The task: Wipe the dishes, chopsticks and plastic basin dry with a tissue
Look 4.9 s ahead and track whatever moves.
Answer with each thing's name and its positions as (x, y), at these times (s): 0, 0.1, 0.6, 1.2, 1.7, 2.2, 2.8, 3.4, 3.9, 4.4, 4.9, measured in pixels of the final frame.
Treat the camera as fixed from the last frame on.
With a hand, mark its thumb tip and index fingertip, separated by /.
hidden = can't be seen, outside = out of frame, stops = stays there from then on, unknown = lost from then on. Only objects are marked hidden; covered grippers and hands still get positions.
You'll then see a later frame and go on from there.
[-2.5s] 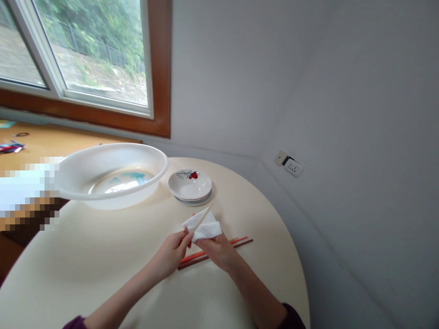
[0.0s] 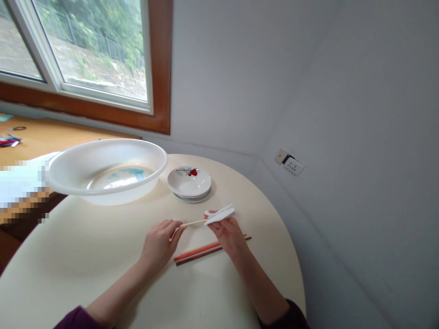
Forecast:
white tissue: (220, 215) (220, 213) (228, 216) (226, 229) (207, 233) (227, 220) (232, 218) (238, 216) (238, 215) (235, 213) (185, 239)
pale wooden chopstick: (195, 222) (195, 222) (192, 216) (157, 242) (161, 242) (194, 219) (201, 226) (205, 233) (207, 240) (206, 242) (216, 237)
left hand: (183, 226)/(182, 230) (183, 226)/(183, 231) (180, 224)/(185, 224) (180, 227)/(184, 227) (190, 234)/(195, 232) (176, 218)/(176, 221) (183, 235)/(186, 238) (182, 238)/(185, 242) (184, 243)/(186, 248) (187, 239)/(187, 247) (188, 238)/(189, 235)
right hand: (219, 217)/(214, 214) (216, 216)/(212, 214) (227, 217)/(223, 208) (222, 226)/(218, 230) (199, 231)/(192, 229) (220, 217)/(218, 216) (225, 216)/(226, 221) (232, 212)/(234, 220) (232, 211)/(234, 219) (232, 209)/(229, 210) (189, 241)/(180, 226)

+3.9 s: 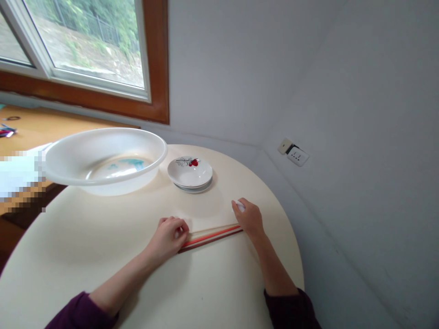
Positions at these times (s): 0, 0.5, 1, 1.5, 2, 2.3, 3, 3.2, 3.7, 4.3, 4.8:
white tissue: (239, 205) (237, 203) (186, 228) (160, 210) (151, 208) (158, 214) (154, 212) (154, 213) (162, 223) (202, 223) (264, 242)
pale wooden chopstick: (209, 229) (207, 231) (218, 227) (210, 231) (214, 209) (216, 205) (224, 200) (225, 200) stops
red and brown chopsticks: (215, 236) (215, 236) (215, 236) (214, 239) (235, 210) (235, 202) stops
left hand: (186, 232)/(187, 237) (188, 229)/(189, 236) (189, 228)/(190, 225) (170, 209)/(170, 211) (160, 208)/(159, 209) (165, 210)/(164, 216) (164, 209)/(162, 214) (161, 211)/(160, 212) (170, 220)/(170, 220) (170, 221)/(166, 219) (165, 217)/(160, 222)
right hand: (234, 202)/(235, 209) (234, 199)/(231, 200) (190, 231)/(181, 216) (189, 235)/(193, 212) (215, 206)/(212, 196) (220, 199)/(215, 190) (187, 220)/(181, 214) (193, 216)/(188, 210) (160, 246)/(155, 232) (213, 216)/(212, 214) (278, 225)/(280, 215)

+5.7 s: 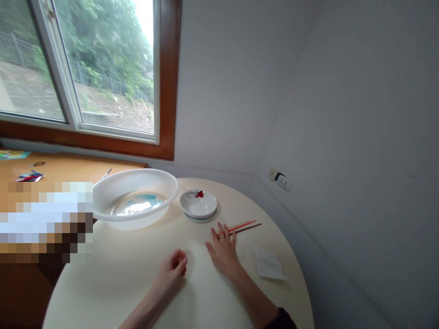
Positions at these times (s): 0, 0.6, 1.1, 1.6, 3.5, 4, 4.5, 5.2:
pale wooden chopstick: (233, 227) (233, 227) (233, 227) (233, 227) (233, 227) (233, 227) (233, 227) (221, 232)
red and brown chopsticks: (238, 228) (238, 228) (238, 228) (238, 228) (238, 228) (238, 228) (238, 228) (229, 233)
left hand: (191, 257)/(185, 265) (196, 265)/(189, 273) (169, 296)/(174, 258) (169, 303)/(175, 271) (160, 305)/(169, 279) (157, 307)/(168, 282) (158, 302)/(167, 281) (161, 298)/(167, 279)
right hand: (206, 243)/(211, 229) (209, 241)/(213, 230) (215, 283)/(212, 250) (215, 300)/(207, 270) unknown

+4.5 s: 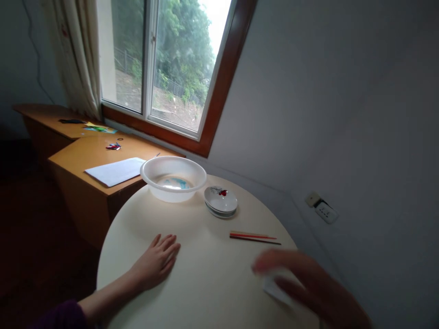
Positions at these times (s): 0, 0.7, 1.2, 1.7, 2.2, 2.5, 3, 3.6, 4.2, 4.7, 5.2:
pale wooden chopstick: (249, 234) (235, 233) (180, 246) (185, 243) (185, 243) (186, 242) (186, 242) (185, 243) (181, 242) (165, 198) (205, 205)
red and brown chopsticks: (254, 239) (242, 237) (183, 248) (189, 246) (189, 245) (190, 245) (189, 245) (188, 246) (178, 246) (166, 199) (206, 205)
white dish with red flower: (220, 199) (220, 199) (220, 199) (221, 198) (230, 198) (253, 208) (256, 220) stops
left hand: (172, 257)/(181, 247) (174, 256)/(181, 246) (175, 254)/(178, 249) (175, 251)/(177, 251) (175, 251)/(177, 249) (176, 251)/(179, 246) (175, 251)/(179, 244) (169, 252)/(174, 247) (170, 250)/(175, 240) (192, 210)/(180, 219) (207, 215)/(205, 219)
right hand: (260, 253)/(251, 241) (247, 237)/(241, 235) (194, 235)/(191, 229) (220, 212)/(220, 211) (229, 211)/(229, 212) (249, 221)/(249, 223) (252, 233)/(252, 234) (265, 245)/(263, 240) (263, 251)/(259, 249) (260, 251)/(255, 250) (259, 250)/(254, 250)

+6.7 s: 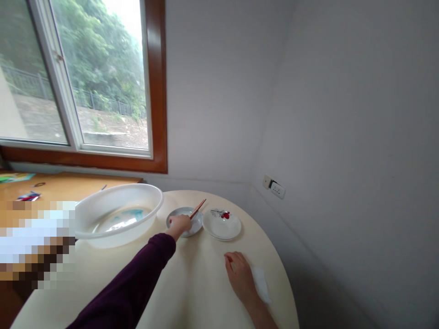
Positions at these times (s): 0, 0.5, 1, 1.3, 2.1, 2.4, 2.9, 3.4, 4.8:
white tissue: (261, 285) (245, 278) (232, 295) (230, 180) hidden hidden hidden hidden hidden
left hand: (190, 224)/(186, 220) (156, 239)/(156, 244) (129, 258)/(120, 273) (129, 255)/(121, 269) (129, 256)/(119, 270) (130, 258)/(121, 272) (133, 286)/(143, 253) unknown
right hand: (227, 256)/(224, 259) (241, 274)/(242, 268) (232, 296)/(232, 302) (214, 206)/(209, 203) (174, 246)/(176, 251) (208, 254)/(213, 259) (207, 282)/(205, 255) unknown

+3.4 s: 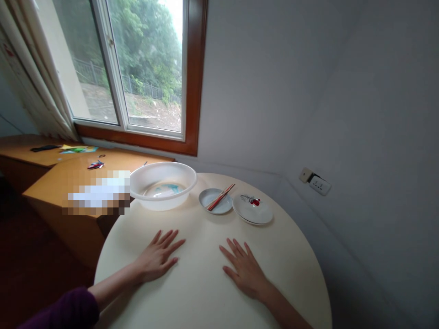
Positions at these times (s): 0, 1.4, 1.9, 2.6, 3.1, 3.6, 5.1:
white tissue: hidden hidden hidden (141, 241) (181, 259) (205, 205) (192, 253)
translucent white plastic basin: (163, 186) (163, 186) (157, 200) (139, 250) (197, 277) (204, 283) (205, 268)

